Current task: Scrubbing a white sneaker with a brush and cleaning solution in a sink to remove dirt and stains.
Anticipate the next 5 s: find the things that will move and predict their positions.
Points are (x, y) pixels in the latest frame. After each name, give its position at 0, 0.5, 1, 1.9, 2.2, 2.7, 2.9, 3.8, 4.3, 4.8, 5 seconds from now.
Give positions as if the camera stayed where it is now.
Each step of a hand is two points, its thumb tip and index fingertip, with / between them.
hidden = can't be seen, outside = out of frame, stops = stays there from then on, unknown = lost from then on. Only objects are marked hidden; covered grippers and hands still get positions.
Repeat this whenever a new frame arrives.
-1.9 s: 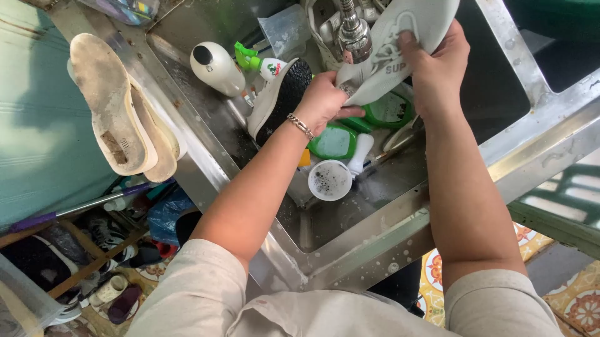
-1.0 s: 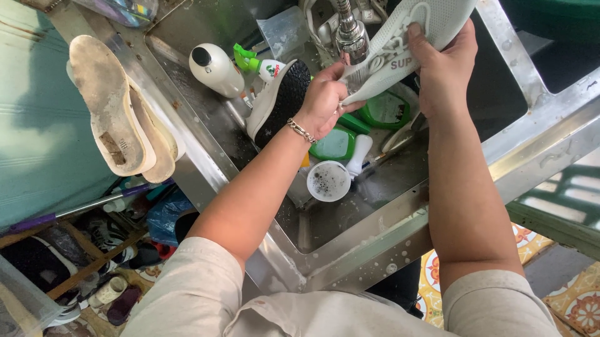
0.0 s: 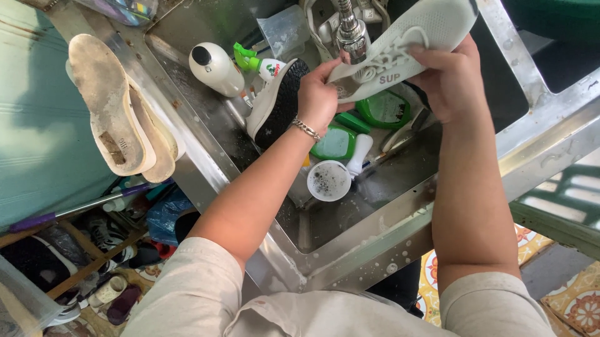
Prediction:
white sneaker with black sole: (401, 52) (382, 82) (378, 73) (372, 83) (388, 90) (387, 94) (381, 98) (382, 67) (380, 101) (317, 104) (297, 125)
left hand: (336, 88)/(345, 59) (333, 80)/(335, 45) (333, 70)/(326, 58) (337, 88)/(330, 52) (354, 101)/(349, 65) (347, 91)/(349, 61) (339, 88)/(340, 56) (329, 55)/(328, 52) (358, 65)/(358, 68) (306, 117)/(280, 94) (284, 153)/(266, 135)
right hand: (414, 52)/(424, 27) (408, 91)/(417, 72) (398, 108)/(398, 53) (391, 136)/(395, 61) (417, 150)/(415, 80) (410, 153)/(414, 86) (400, 149)/(397, 96) (409, 89)/(404, 41) (404, 115)/(401, 49) (380, 53)/(376, 65) (353, 96)/(361, 87)

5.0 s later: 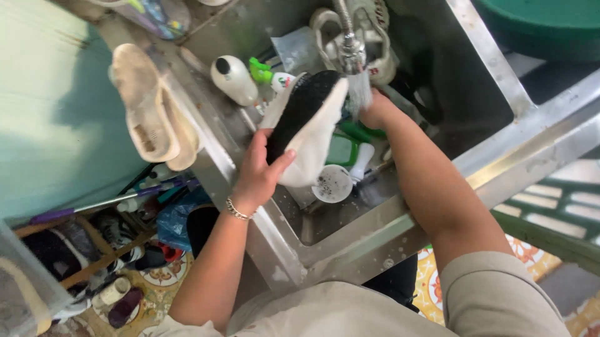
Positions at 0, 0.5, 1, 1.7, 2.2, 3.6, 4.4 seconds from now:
white sneaker with black sole: (307, 126) (249, 118) (259, 127) (263, 133) (266, 134) (405, 135) (560, 115)
white sneaker with black sole: (279, 101) (279, 101) (279, 101) (279, 101) (279, 101) (279, 101) (302, 103)
green spray bottle: (360, 122) (351, 141) (325, 263) (334, 186) (335, 161) (374, 122) (374, 122)
left hand: (294, 151)/(279, 135) (263, 154)/(241, 147) (265, 154)/(241, 141) (267, 154)/(242, 143) (268, 153)/(243, 142) (396, 167)/(393, 176) (299, 137)/(273, 126)
right hand: (360, 108)/(367, 100) (352, 134)/(372, 116) (331, 156)/(338, 142) (316, 150)/(330, 142) (314, 145)/(330, 135) (391, 173)/(405, 156) (531, 157)/(579, 152)

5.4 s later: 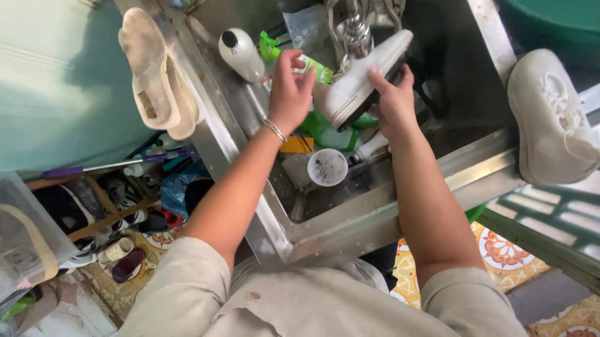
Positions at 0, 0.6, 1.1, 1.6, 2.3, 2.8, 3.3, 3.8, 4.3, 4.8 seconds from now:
white sneaker with black sole: (364, 80) (394, 52) (371, 69) (284, 118) (266, 113) (248, 119) (250, 159) (312, 238) (322, 240) (320, 236)
blue scrub brush: (343, 81) (343, 81) (343, 81) (343, 81) (345, 76) (337, 138) (368, 151) (414, 169) (384, 173) (383, 180)
right hand: (368, 63)/(404, 64) (377, 41)/(430, 56) (371, 50)/(398, 68) (318, 79)/(317, 101) (351, 90)/(360, 78) (337, 154)/(340, 135) (327, 164)/(329, 157) (403, 186)/(413, 153) (370, 187)/(376, 172) (362, 194)/(366, 183)

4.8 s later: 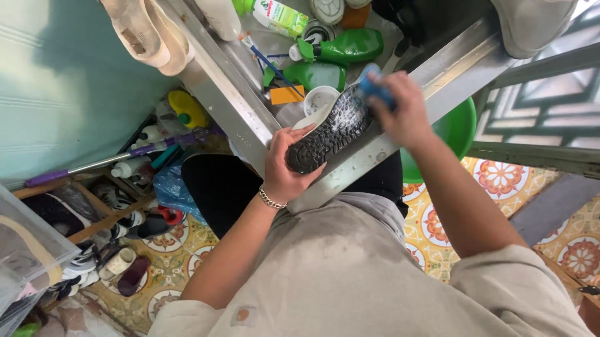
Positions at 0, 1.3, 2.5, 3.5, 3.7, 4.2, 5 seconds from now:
blue scrub brush: (377, 89) (347, 126) (385, 89) (344, 123) (375, 84) (357, 126) (308, 173)
left hand: (326, 161)/(302, 148) (321, 161)/(310, 131) (322, 170)/(316, 135) stops
right hand: (360, 107)/(362, 93) (339, 139)/(337, 123) (370, 105)/(373, 85) (355, 119)/(348, 114) (360, 112)/(363, 95) (356, 137)/(352, 125) (327, 167)/(318, 166)

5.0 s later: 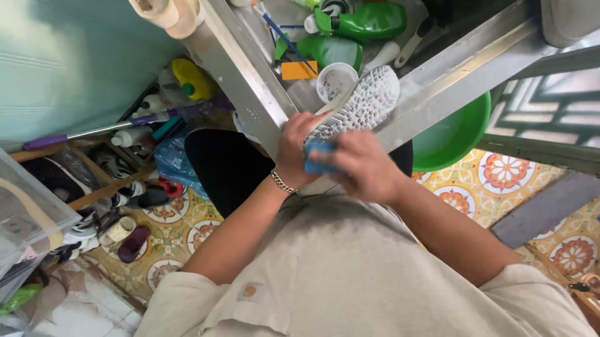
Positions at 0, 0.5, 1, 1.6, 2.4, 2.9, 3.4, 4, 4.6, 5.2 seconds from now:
white sneaker with black sole: (354, 110) (346, 120) (351, 112) (347, 119) (343, 123) (346, 119) (349, 116) (351, 112) (350, 109) (354, 107)
blue scrub brush: (321, 156) (368, 98) (323, 155) (349, 130) (376, 86) (395, 83) (354, 131) (330, 150) (315, 159) (322, 146)
left hand: (336, 153)/(333, 114) (337, 154)/(329, 119) (340, 171)/(326, 122) (342, 156)/(330, 119) (336, 159)/(330, 122) (335, 157)/(328, 122) (334, 158)/(327, 121) stops
right hand: (341, 152)/(332, 150) (355, 123)/(349, 109) (325, 167)/(314, 153) (352, 137)/(354, 122) (370, 98)/(377, 77) (382, 102)/(384, 87) (357, 131)/(353, 117) (338, 152)/(329, 138) (332, 156)/(316, 147) (332, 149)/(321, 137)

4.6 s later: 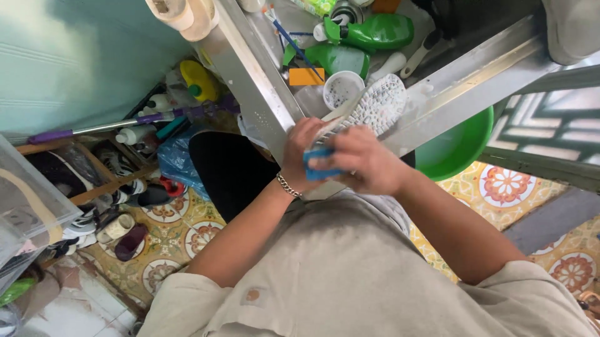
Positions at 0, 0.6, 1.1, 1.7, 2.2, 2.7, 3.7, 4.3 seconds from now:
blue scrub brush: (322, 164) (328, 152) (408, 107) (382, 122) (360, 141) (408, 120) (373, 116) (396, 93)
right hand: (338, 162)/(323, 152) (339, 155)/(328, 143) (385, 128)/(391, 116) (375, 140)/(372, 131) (363, 146)/(366, 134) (383, 136)/(388, 137) (367, 130)/(369, 111) (376, 115)/(375, 104)

